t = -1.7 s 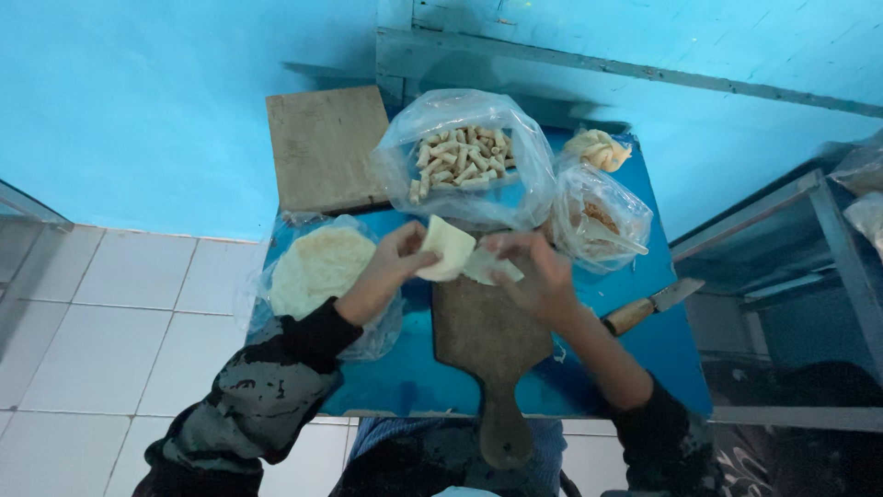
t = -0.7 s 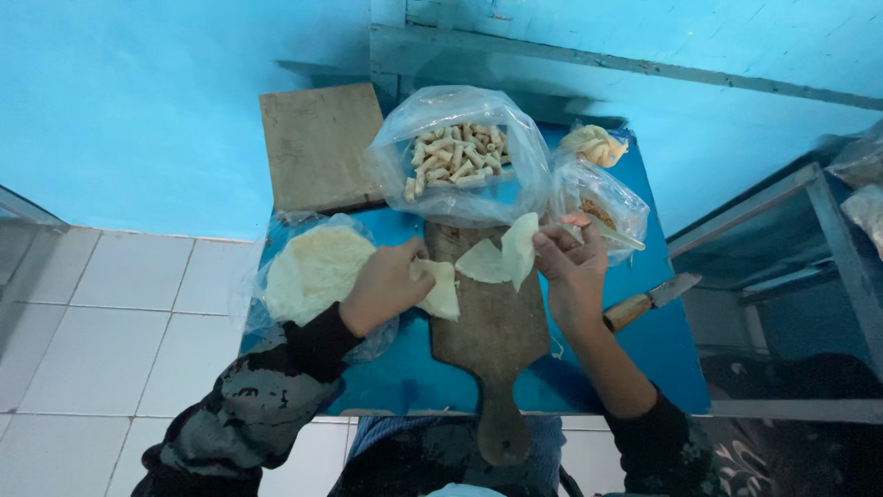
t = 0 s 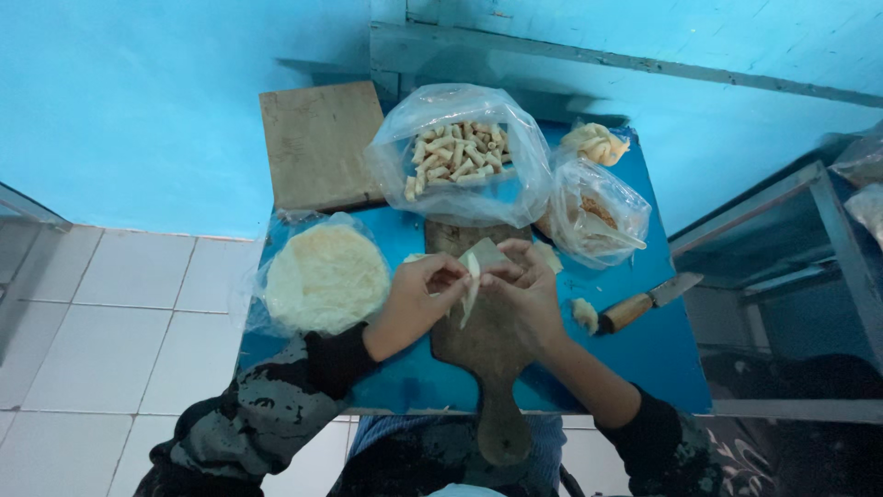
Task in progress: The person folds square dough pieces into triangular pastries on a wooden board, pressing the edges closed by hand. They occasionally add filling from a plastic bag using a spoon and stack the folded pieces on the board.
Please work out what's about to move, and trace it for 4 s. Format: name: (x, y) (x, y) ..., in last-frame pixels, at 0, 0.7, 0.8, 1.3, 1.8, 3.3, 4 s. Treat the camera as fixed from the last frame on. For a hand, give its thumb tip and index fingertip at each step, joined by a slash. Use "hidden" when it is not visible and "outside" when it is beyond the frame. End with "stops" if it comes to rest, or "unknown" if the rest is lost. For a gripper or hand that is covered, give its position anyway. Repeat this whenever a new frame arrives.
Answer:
thin dough wrapper: hidden hidden hidden (543, 235) (495, 273) hidden hidden
thin dough wrapper: hidden hidden hidden (423, 237) (424, 240) (475, 270) (478, 266)
left hand: (468, 281)/(465, 278) (470, 285)/(465, 281) (471, 287)/(461, 283) (392, 230)/(393, 234) (398, 229)/(401, 234) (460, 274)/(461, 264) (450, 263)/(443, 260)
right hand: (486, 282)/(500, 250) (486, 273)/(499, 244) (484, 277)/(496, 247) (571, 232)/(594, 218) (504, 286)/(510, 255) (490, 274)/(506, 247) (510, 263)/(521, 240)

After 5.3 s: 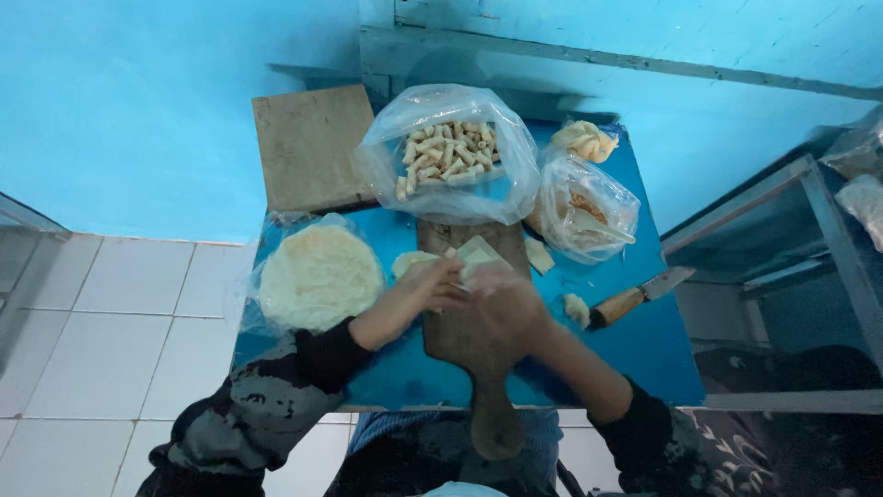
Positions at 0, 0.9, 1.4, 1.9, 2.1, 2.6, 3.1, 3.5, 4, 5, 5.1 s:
thin dough wrapper: hidden hidden hidden hidden (477, 265) (492, 285) (488, 289) (502, 293) (497, 290) (485, 296) (481, 301)
left hand: (446, 258)/(467, 272) (461, 288)/(458, 222) (437, 266)/(445, 241) (417, 258)/(412, 253) (451, 276)/(446, 268) (462, 294)/(463, 288) (450, 319)/(458, 310) (479, 301)/(484, 296) (473, 295)/(479, 302) (456, 289)/(453, 265) (434, 262)/(436, 247)
right hand: (473, 291)/(473, 283) (499, 282)/(505, 247) (496, 279)/(502, 248) (485, 276)/(493, 253) (474, 295)/(489, 250) (503, 298)/(498, 273) (501, 317)/(493, 292) (501, 298)/(502, 278) (495, 292)/(483, 256) (495, 304)/(501, 263) (497, 299)/(502, 257)

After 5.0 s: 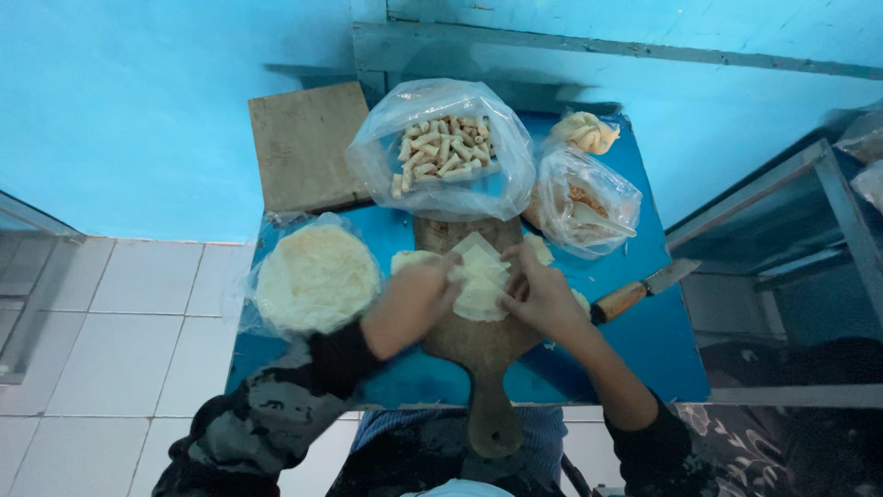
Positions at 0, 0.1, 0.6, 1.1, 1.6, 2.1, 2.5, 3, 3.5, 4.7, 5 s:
thin dough wrapper: hidden hidden hidden (435, 263) (478, 280) (485, 307) (485, 310) (465, 320) stops
left hand: (459, 286)/(456, 262) (436, 259)/(438, 244) (424, 301)/(425, 288) (426, 235)/(429, 236) (478, 295)/(486, 282) (468, 313)/(470, 287) (474, 320)/(475, 284) (426, 302)/(422, 291) (431, 301)/(428, 294) (425, 276)/(422, 274) (395, 220)/(389, 218)
right hand: (499, 301)/(505, 259) (501, 296)/(506, 253) (467, 312)/(465, 294) (485, 282)/(496, 248) (499, 281)/(506, 247) (498, 314)/(498, 274) (500, 315)/(499, 273) (476, 325)/(464, 298) (476, 322)/(459, 301) (463, 325)/(438, 302) (462, 326)/(435, 301)

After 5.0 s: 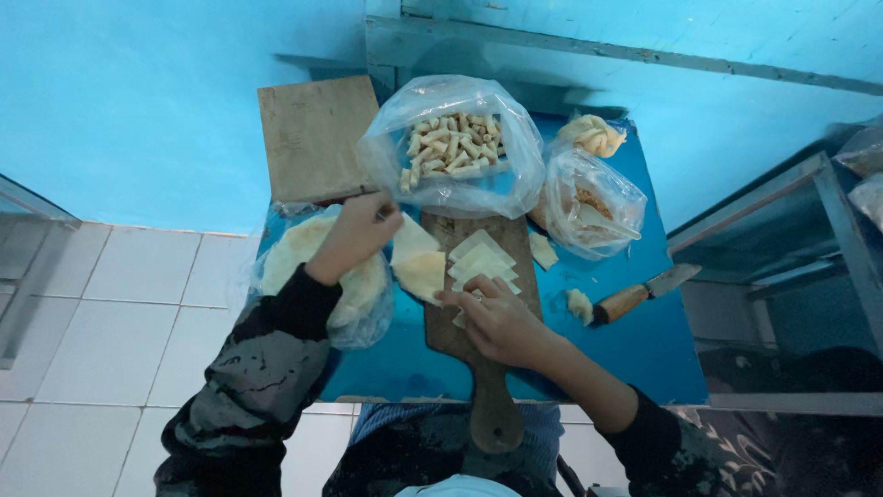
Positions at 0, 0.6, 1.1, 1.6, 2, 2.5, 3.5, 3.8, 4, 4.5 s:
thin dough wrapper: (410, 240) (496, 285) (490, 313) (491, 320) (493, 329) stops
left hand: (400, 215)/(394, 213) (489, 316)/(491, 297) (475, 322)/(479, 287) (472, 334)/(473, 293) (471, 336)/(465, 313) (474, 341)/(474, 320) stops
right hand: (465, 322)/(439, 297) (506, 287)/(490, 263) (497, 323)/(502, 288) (492, 331)/(504, 292) (580, 330)/(568, 299) (533, 330)/(503, 305) (517, 315)/(499, 280) (518, 325)/(496, 299) (515, 307)/(487, 274) (516, 282)/(492, 247)

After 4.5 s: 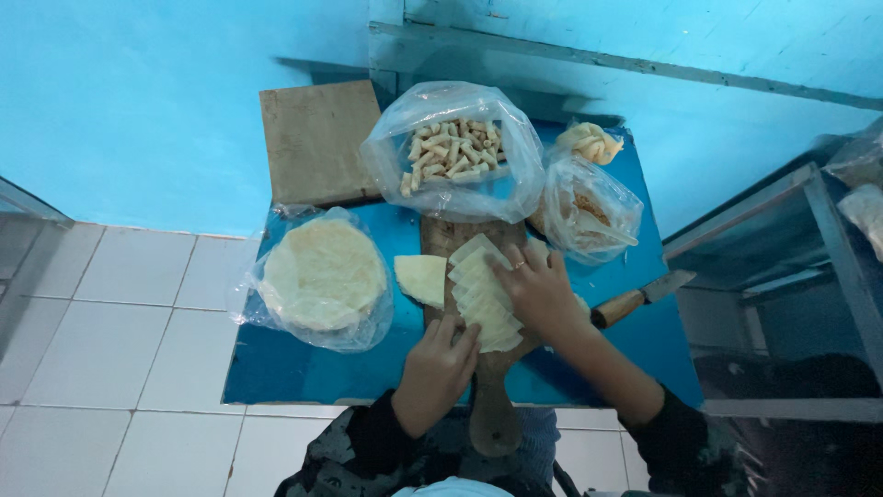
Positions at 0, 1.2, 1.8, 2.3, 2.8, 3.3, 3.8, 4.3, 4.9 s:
small white plastic spoon: (595, 225) (595, 225) (595, 225) (595, 225) (595, 225) (604, 217) (591, 218) (593, 218) (513, 315)
left hand: (476, 347)/(476, 324) (476, 350)/(476, 326) (477, 349)/(476, 326) (476, 350)/(476, 329) (471, 351)/(472, 328) (468, 349)/(461, 326) (462, 358)/(456, 330) (460, 357)/(452, 327) (461, 353)/(451, 339)
right hand: (514, 287)/(491, 252) (521, 271)/(492, 228) (521, 310)/(492, 254) (530, 315)/(506, 274) (614, 253)/(618, 227) (615, 218)/(628, 204) (616, 214)/(646, 201) (618, 213)/(647, 204) (542, 307)/(561, 285)

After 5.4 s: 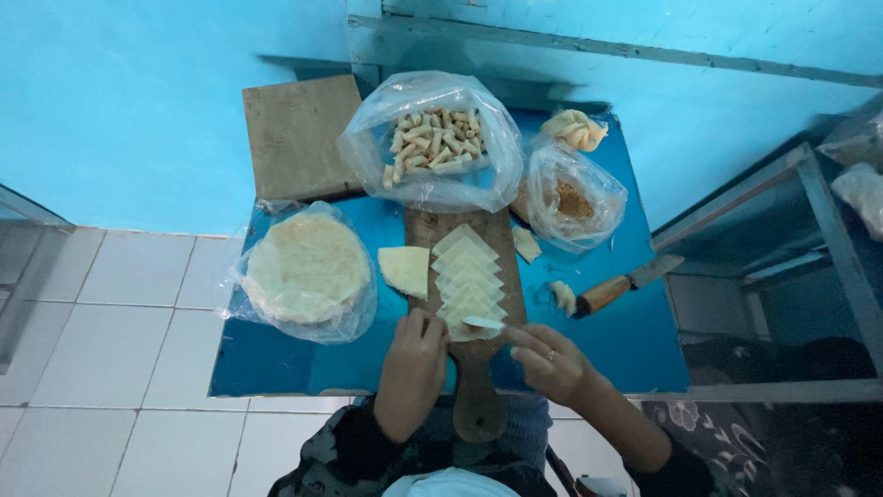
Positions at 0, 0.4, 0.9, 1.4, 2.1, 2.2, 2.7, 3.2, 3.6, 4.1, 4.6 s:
small white plastic spoon: (484, 323) (490, 319) (598, 220) (576, 212) stops
left hand: (445, 341)/(441, 336) (454, 336)/(452, 331) (457, 330)/(458, 315) (473, 334)/(474, 321) (470, 335)/(473, 312) (472, 336)/(475, 323) (470, 345)/(473, 326) (463, 325)/(470, 318) (465, 317)/(466, 312) stops
right hand: (516, 352)/(520, 348) (530, 344)/(536, 346) (630, 222)/(645, 204) (503, 335)/(516, 309) (482, 338)/(493, 320) (484, 342)/(496, 320) (486, 334)/(494, 310) (489, 324)/(492, 294) (485, 332)/(485, 311) (487, 315)/(481, 286) (484, 319)/(480, 300)

